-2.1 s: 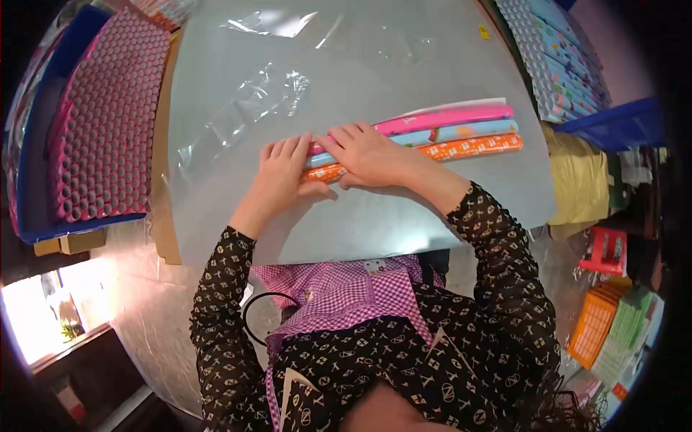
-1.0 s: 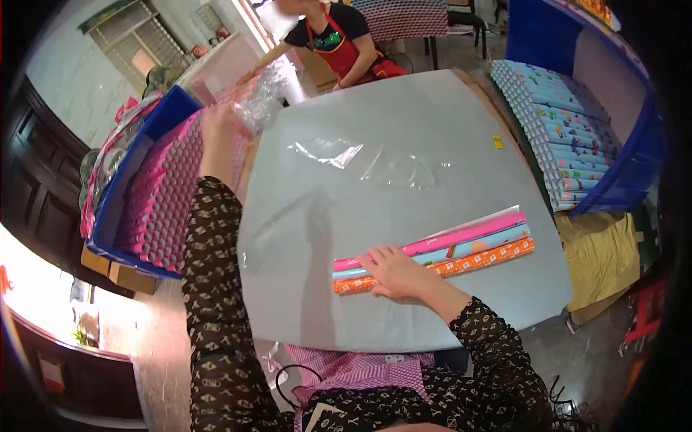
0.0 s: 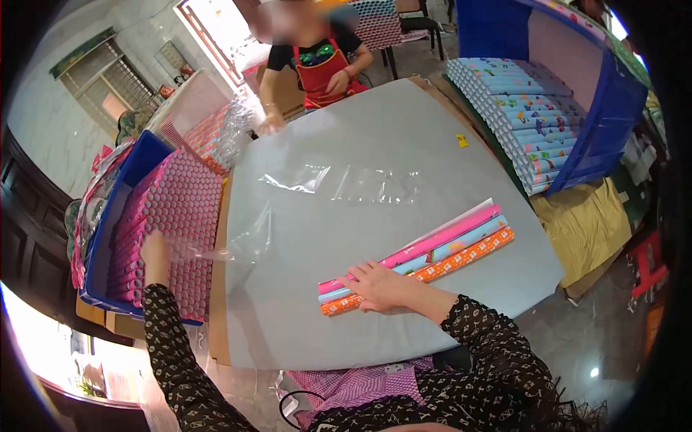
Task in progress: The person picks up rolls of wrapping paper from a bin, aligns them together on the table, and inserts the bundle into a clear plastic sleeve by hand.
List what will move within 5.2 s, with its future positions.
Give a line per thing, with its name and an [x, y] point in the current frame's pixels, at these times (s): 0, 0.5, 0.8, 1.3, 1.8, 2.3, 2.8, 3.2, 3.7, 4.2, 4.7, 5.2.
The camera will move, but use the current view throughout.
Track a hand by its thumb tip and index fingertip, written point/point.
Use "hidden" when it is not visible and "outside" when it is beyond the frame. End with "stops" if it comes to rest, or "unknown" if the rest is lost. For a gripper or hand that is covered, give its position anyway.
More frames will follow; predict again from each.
clear plastic sleeve: [222, 246] [196, 232] [253, 253] [189, 220] [256, 258] [273, 259] [305, 245] [314, 235] [314, 235] [314, 235] [239, 222] [223, 267]
left hand: [165, 236]/[159, 239] [168, 227]/[158, 227] [281, 281]/[278, 277] [129, 215]/[127, 218] [288, 269]/[280, 267] [313, 275]/[312, 271] [334, 270]/[330, 262] [332, 275]/[334, 275] [325, 273]/[325, 274] [314, 272]/[312, 271] [196, 257]/[199, 258] [219, 312]/[216, 317]

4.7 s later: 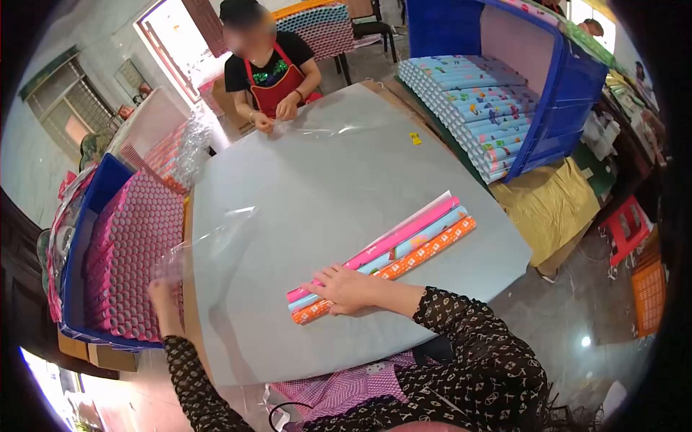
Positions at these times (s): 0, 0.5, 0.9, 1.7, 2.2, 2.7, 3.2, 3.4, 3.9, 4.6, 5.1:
bundle of pink, blue and orange wrapping paper rolls: [384, 260] [383, 260] [383, 261] [361, 275] [365, 269] [367, 262] [371, 260] [371, 262] stops
clear plastic sleeve: [203, 240] [192, 286] [227, 285] [244, 274] [244, 273] [243, 272] [240, 274] [240, 275] [245, 276] [240, 271] [240, 272]
left hand: [165, 279]/[169, 280] [194, 332]/[193, 337] [260, 319]/[257, 321] [281, 290]/[281, 293] [282, 291]/[286, 296] [282, 293]/[280, 288] [286, 292]/[281, 289] [286, 286]/[281, 287] [291, 292]/[287, 285] [288, 307]/[279, 267] [294, 303]/[287, 267]
right hand: [334, 311]/[305, 285] [333, 311]/[305, 285] [331, 309]/[305, 287] [328, 305]/[303, 282] [328, 301]/[305, 281] [326, 290]/[306, 268] [325, 285]/[307, 263] [324, 288]/[307, 267] stops

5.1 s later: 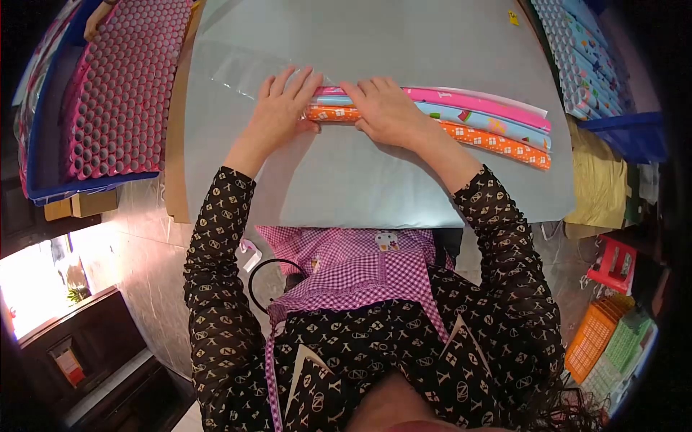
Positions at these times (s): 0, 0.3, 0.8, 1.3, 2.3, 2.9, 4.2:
bundle of pink, blue and orange wrapping paper rolls: [430, 112] [432, 111] [439, 111] [426, 108] [424, 123] [419, 125] [426, 126]
clear plastic sleeve: [251, 73] [250, 74] [258, 84] [258, 88] [260, 86] [256, 84] [274, 99]
left hand: [313, 126]/[320, 77] [319, 125]/[333, 77] [340, 123]/[337, 89] [343, 132]/[342, 87] [347, 143]/[349, 80] [321, 133]/[328, 88] [262, 127]/[247, 106]
right hand: [360, 120]/[346, 86] [360, 120]/[347, 85] [360, 117]/[346, 79] [449, 145]/[442, 81] [458, 159]/[458, 109] [453, 161]/[453, 113] [463, 166]/[465, 120]

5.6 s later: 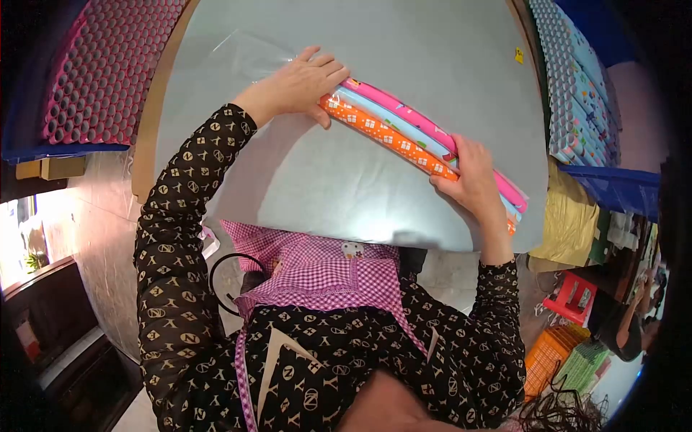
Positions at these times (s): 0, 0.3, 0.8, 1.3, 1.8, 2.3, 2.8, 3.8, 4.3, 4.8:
bundle of pink, blue and orange wrapping paper rolls: [419, 137] [417, 134] [406, 136] [391, 134] [385, 123] [402, 145] [396, 145] [356, 123] [341, 113] [352, 116]
clear plastic sleeve: [276, 65] [279, 65] [276, 69] [274, 77] [280, 81] [290, 105] [293, 103] [273, 94] [290, 94] [317, 104]
left hand: [323, 121]/[345, 75] [332, 123]/[347, 74] [333, 129]/[329, 87] [259, 83]/[302, 74] [336, 90]/[359, 88] [360, 158]/[375, 100] [363, 168]/[375, 106] [371, 170]/[383, 105] [406, 183]/[418, 122] [422, 193]/[436, 131]
right hand: [439, 179]/[453, 137] [436, 175]/[450, 134] [437, 183]/[449, 140] [432, 190]/[443, 144] [423, 181]/[435, 134] [425, 184]/[436, 139] [465, 224]/[487, 160] [449, 198]/[469, 154] [432, 184]/[451, 140] [442, 192]/[466, 142]

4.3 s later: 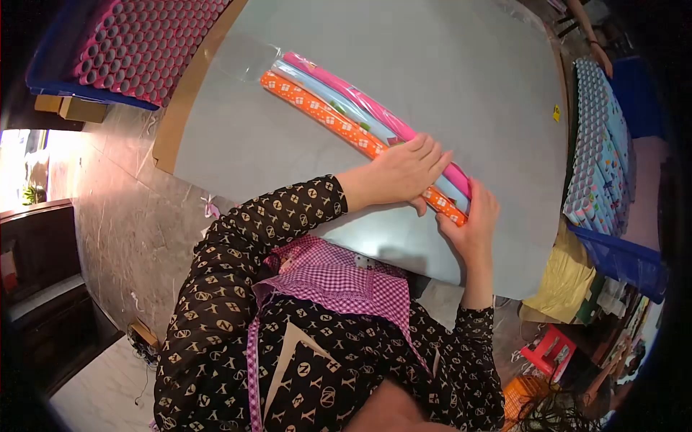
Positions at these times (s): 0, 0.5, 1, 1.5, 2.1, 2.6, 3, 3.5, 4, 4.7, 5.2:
bundle of pink, blue and orange wrapping paper rolls: [373, 127] [384, 132] [391, 146] [383, 140] [353, 119] [333, 109] [328, 106] [329, 119] [324, 117] [314, 109] [316, 109]
clear plastic sleeve: [330, 97] [354, 113] [378, 135] [371, 130] [329, 103] [314, 100] [316, 101] [319, 113] stops
left hand: [420, 209]/[445, 153] [433, 221]/[459, 165] [419, 217]/[451, 157] [401, 204]/[440, 139] [387, 190]/[408, 135] [401, 193]/[422, 133] [411, 195]/[434, 135] [352, 181]/[376, 119] [371, 188]/[391, 123] [379, 189]/[402, 126] [379, 187]/[403, 128]
right hand: [444, 214]/[472, 177] [452, 224]/[485, 182] [451, 241]/[492, 193] [448, 236]/[480, 189] [430, 222]/[465, 179] [424, 203]/[452, 155] [423, 193]/[447, 147] [431, 217]/[453, 173] [414, 213]/[447, 165] unknown

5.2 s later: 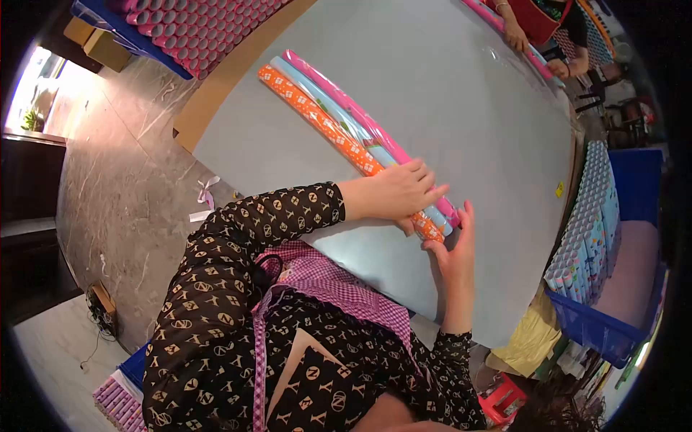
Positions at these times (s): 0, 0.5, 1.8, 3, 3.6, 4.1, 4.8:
bundle of pink, blue and orange wrapping paper rolls: [365, 140] [382, 157] [378, 159] [379, 160] [367, 149] [362, 144] [377, 161]
clear plastic sleeve: [365, 140] [382, 157] [380, 160] [382, 163] [369, 151] [369, 150] [386, 170]
right hand: [424, 243]/[460, 207] [461, 243]/[475, 228] [458, 225]/[467, 218] [463, 238]/[468, 232] [453, 233]/[450, 235] [473, 247]/[471, 251] [477, 257]/[465, 247]

